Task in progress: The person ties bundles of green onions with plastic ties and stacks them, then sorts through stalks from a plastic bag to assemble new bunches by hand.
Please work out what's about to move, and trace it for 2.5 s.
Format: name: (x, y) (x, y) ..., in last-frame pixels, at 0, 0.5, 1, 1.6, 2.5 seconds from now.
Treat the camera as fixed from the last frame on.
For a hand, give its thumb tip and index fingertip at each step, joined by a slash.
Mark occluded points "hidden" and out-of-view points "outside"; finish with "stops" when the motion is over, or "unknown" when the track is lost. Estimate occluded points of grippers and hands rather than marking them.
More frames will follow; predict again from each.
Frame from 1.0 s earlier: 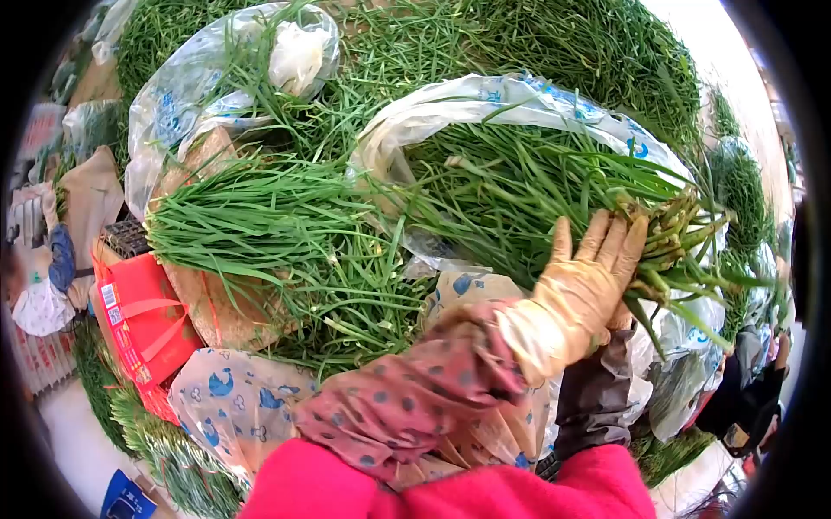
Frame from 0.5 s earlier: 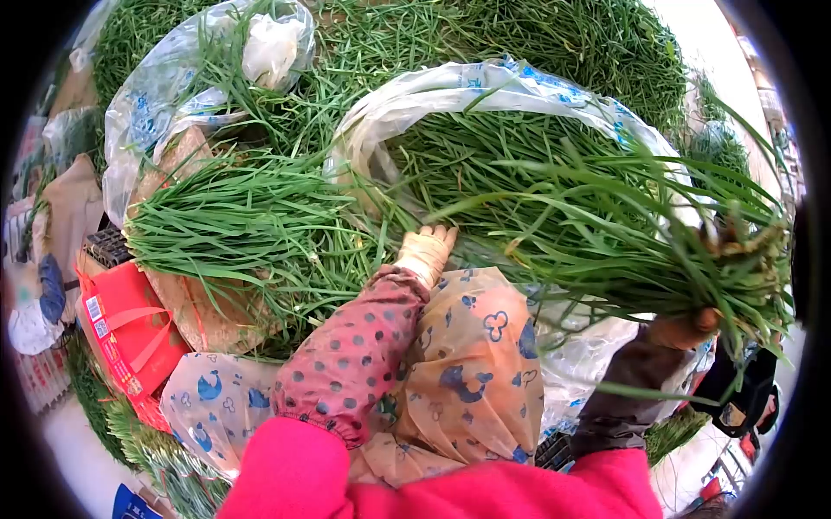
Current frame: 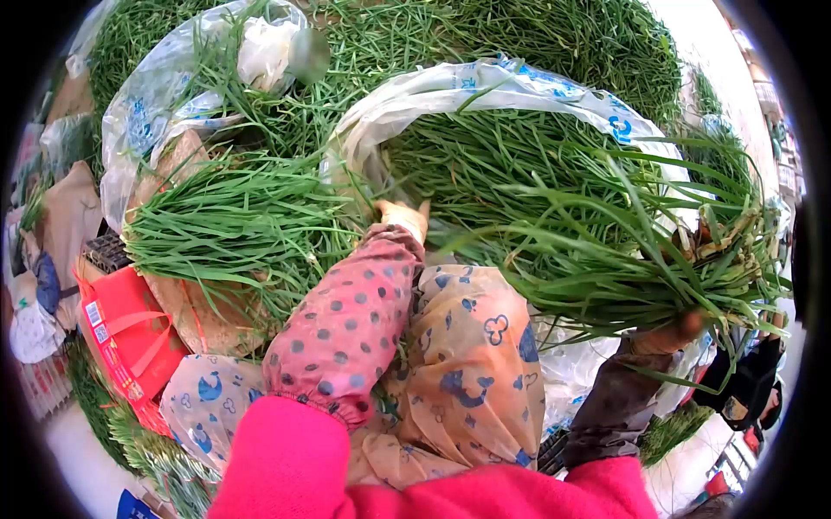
large bunch of untrimmed green onions: (662, 266) (687, 266) (783, 358) outside outside
small handful of green onion stalks: (366, 201) (343, 262) (287, 456) hidden hidden
left hand: (415, 254)/(423, 206) (375, 329)/(391, 285) (273, 477)/(295, 424) (196, 483)/(181, 456) outside/(340, 486)
right hand: (692, 327)/(693, 275) (691, 310)/(691, 256) unknown

